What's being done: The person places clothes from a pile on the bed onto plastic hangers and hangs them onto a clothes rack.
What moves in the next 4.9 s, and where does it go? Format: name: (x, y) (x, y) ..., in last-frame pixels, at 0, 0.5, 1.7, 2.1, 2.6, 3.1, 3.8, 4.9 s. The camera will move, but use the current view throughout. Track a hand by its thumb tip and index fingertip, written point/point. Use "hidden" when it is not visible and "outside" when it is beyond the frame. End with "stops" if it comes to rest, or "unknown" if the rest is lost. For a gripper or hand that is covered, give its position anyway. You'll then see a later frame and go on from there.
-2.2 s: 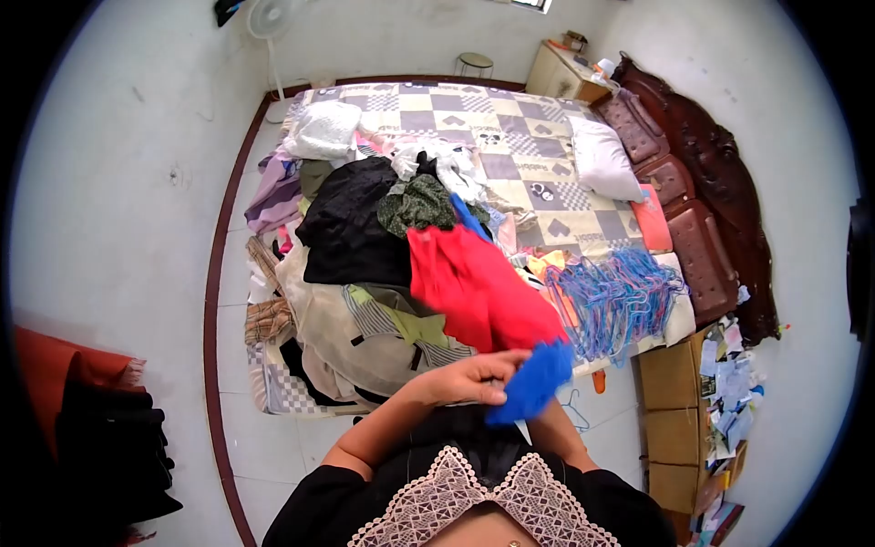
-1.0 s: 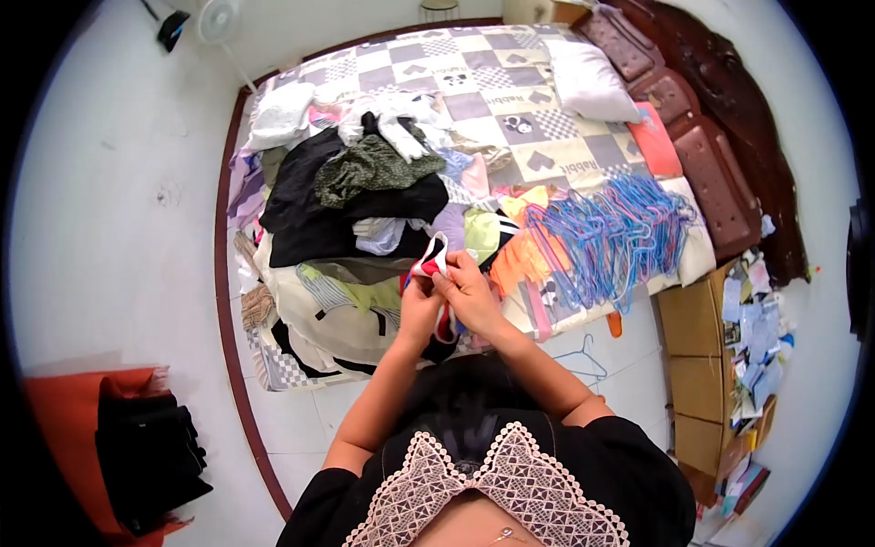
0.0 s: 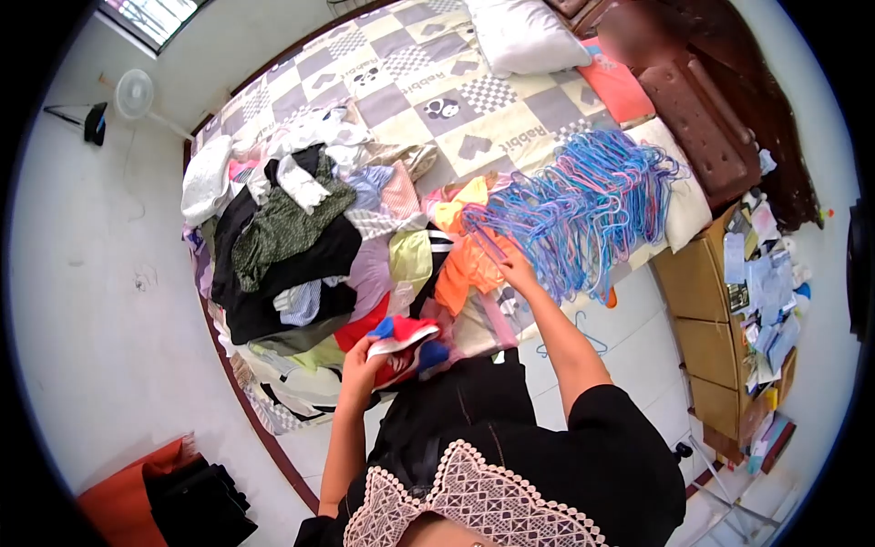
red shirt with blue sleeves: (406, 347) (425, 317) (357, 311) (357, 306) (380, 198) (420, 239) (439, 258) (437, 149)
bright blue plastic hanger: hidden hidden (491, 268) (371, 314) (373, 303) (407, 289) (432, 299) (424, 188)
left hand: (384, 353)/(388, 343) (372, 336)/(379, 331) (307, 281)/(318, 275) (303, 259)/(309, 255) (357, 311)/(345, 296) (380, 327)/(374, 312) (392, 340)/(389, 316) (308, 320)/(304, 319)
right hand: (498, 266)/(500, 265) (520, 256)/(536, 244) (486, 253)/(489, 249) (401, 336)/(404, 325) (406, 250)/(395, 229) (442, 211)/(434, 195) (447, 243)/(442, 232) (430, 185)/(415, 169)

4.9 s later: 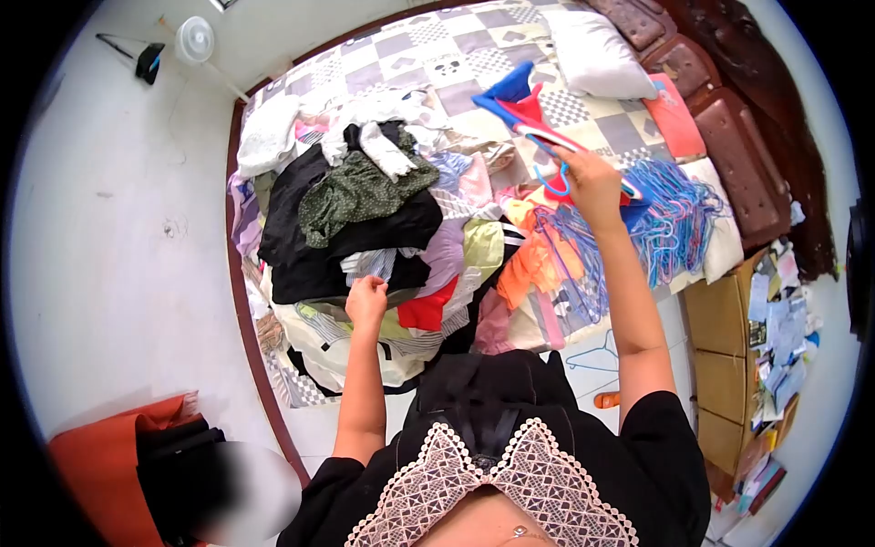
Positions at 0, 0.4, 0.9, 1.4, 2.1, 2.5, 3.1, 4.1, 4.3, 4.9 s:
red shirt with blue sleeves: (547, 144) (525, 178) (532, 172) stops
green dotted top: (355, 194) (355, 194) (422, 224) (440, 263) (487, 265) (499, 275) (482, 277) (516, 283) (522, 280) (529, 288)
bright blue plastic hanger: (561, 171) (509, 241) hidden hidden hidden hidden hidden (502, 240) stops
left hand: (385, 285)/(380, 283) (334, 248)/(318, 231) (441, 342)/(447, 342) (372, 256)/(410, 242) (446, 272)/(441, 261) (450, 269)/(455, 263) (457, 258)/(463, 257) (455, 297)/(459, 290) (453, 299)/(459, 292) (472, 308)/(475, 303)
right hand: (565, 170)/(558, 152) (498, 272)/(496, 260) (484, 251)/(471, 254) (463, 331)/(451, 311) (494, 266)/(496, 248) (521, 259)/(517, 247) (505, 292)/(516, 249) (590, 267)/(598, 263) (582, 261)/(592, 258) (576, 264)/(580, 269)

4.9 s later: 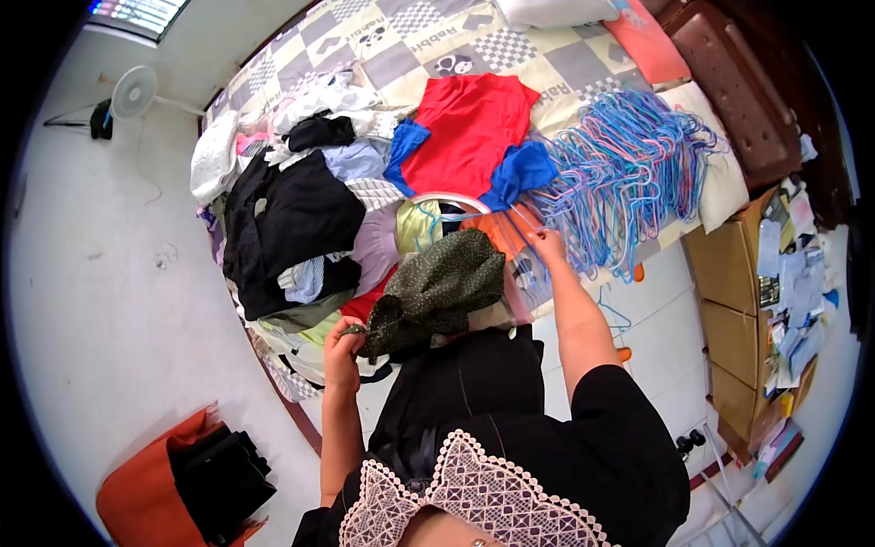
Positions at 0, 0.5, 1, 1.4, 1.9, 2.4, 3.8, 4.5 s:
green dotted top: (435, 291) (416, 285) (419, 253) (442, 189) (410, 163) (436, 209) (457, 27) (463, 94)
pale blue plastic hanger: (530, 243) (528, 252) (405, 249) (393, 285) (354, 312) (422, 191) (399, 75) (441, 203)
left hand: (356, 332)/(359, 326) (299, 285)/(323, 278) (299, 285)/(298, 269) (342, 344)/(341, 336) (343, 255)/(329, 228) (391, 388)/(392, 372) (338, 327)/(336, 317) (282, 262)/(279, 247)
right hand: (528, 233)/(536, 237) (539, 244)/(542, 241) (414, 313)/(409, 290) (277, 413)/(277, 326) (257, 492)/(220, 418) (350, 175)/(345, 179) (372, 81)/(386, 79) (428, 252)/(426, 245)

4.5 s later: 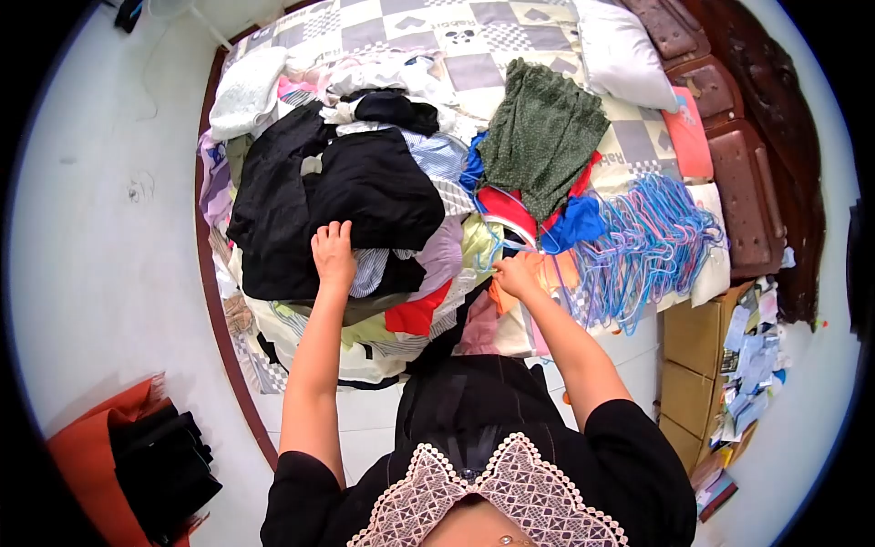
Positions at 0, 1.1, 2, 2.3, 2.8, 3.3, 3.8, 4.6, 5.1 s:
black top with white logo: (379, 189) (559, 352) (551, 314) (526, 313) (496, 340) (509, 326) (525, 294) (551, 298) (483, 287)
pale blue plastic hanger: (514, 230) (540, 227) (540, 227) (540, 227) (540, 227) (540, 227) hidden hidden hidden
pale blue plastic hanger: hidden (580, 289) (606, 283) (592, 278) (596, 278) (605, 292) (598, 256) (603, 284) (581, 210)
left hand: (345, 243)/(348, 224) (531, 341)/(525, 336) (532, 300)/(520, 291) (515, 309)/(508, 299) (495, 323)/(489, 317) (512, 302)/(506, 289) (484, 322)/(497, 298) (546, 274)/(548, 253) (471, 279)/(479, 247)
right hand: (497, 274)/(494, 267) (569, 284)/(568, 285) (620, 281)/(616, 279) (605, 272)/(602, 270) (604, 295)/(605, 281) (618, 289)/(619, 276) (602, 252)/(605, 229) (578, 292)/(593, 237) (546, 293)/(555, 255)

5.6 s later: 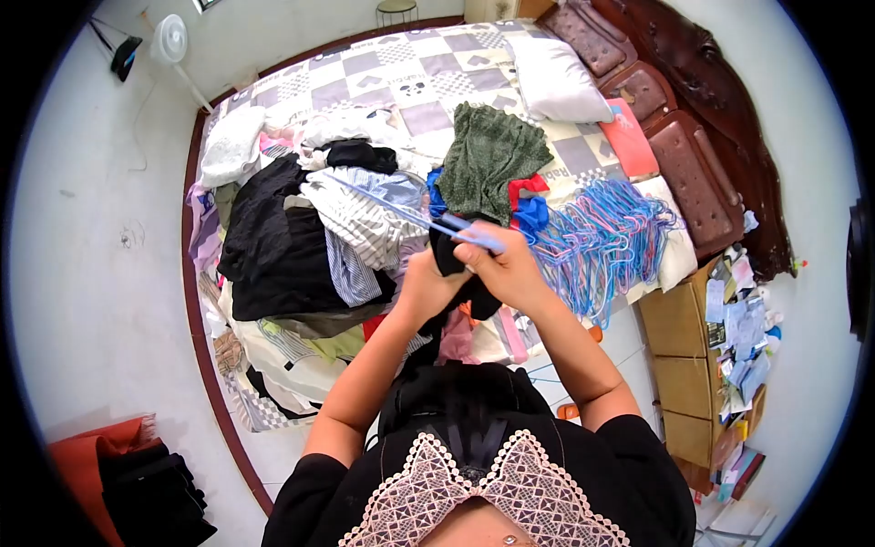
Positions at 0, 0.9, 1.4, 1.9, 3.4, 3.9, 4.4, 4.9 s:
black top with white logo: (458, 273) (461, 312) (484, 275) (438, 260) (469, 312) (474, 285) (483, 296) (525, 136)
pale blue plastic hanger: (444, 228) (478, 245) (488, 241) (498, 236) (497, 245) (503, 239) (513, 242) (511, 148)
left hand: (469, 268)/(465, 251) (454, 242)/(444, 208) (466, 275)/(452, 253) (472, 290)/(465, 266) (448, 253)/(443, 250) (442, 267)/(422, 261) (424, 279)/(412, 261) (422, 313)/(420, 304)
right hand: (458, 254)/(456, 243) (489, 262)/(484, 248) (503, 255)/(495, 245) (507, 248)/(497, 239) (514, 260)/(502, 256) (523, 255)/(513, 253) (530, 249)/(525, 250) (523, 163)/(525, 165)

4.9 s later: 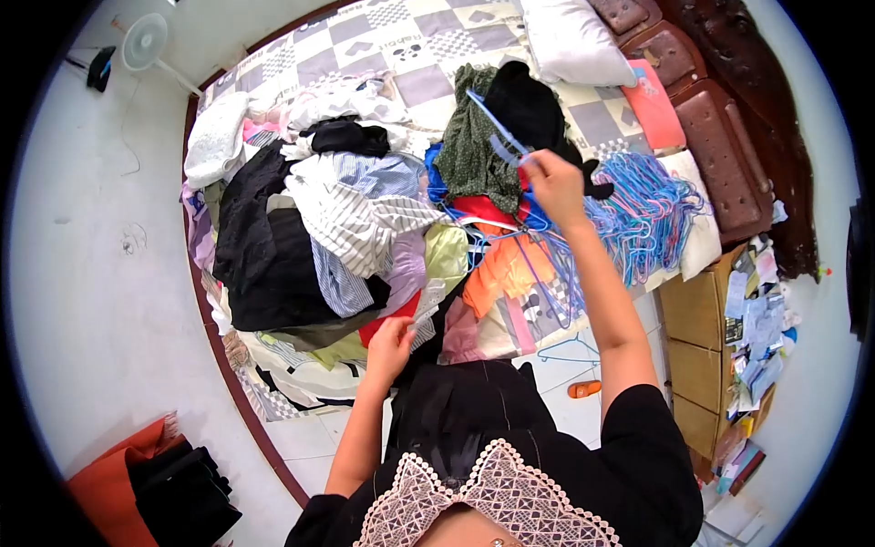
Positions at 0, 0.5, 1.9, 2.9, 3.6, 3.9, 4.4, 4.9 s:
red shirt with blue sleeves: (485, 211) (485, 211) outside outside outside outside outside outside
green dotted top: (472, 144) (472, 144) outside hidden hidden hidden hidden hidden
black top with white logo: (533, 116) (503, 169) hidden outside outside outside outside outside
bright blue plastic hanger: (479, 243) (477, 237) outside outside outside outside stops
pale blue plastic hanger: (513, 144) (496, 226) outside outside outside outside stops
left hand: (413, 333)/(410, 324) (424, 360)/(422, 351) outside outside outside outside outside outside
right hand: (527, 164)/(530, 165) (490, 242)/(490, 236) outside outside outside outside outside outside

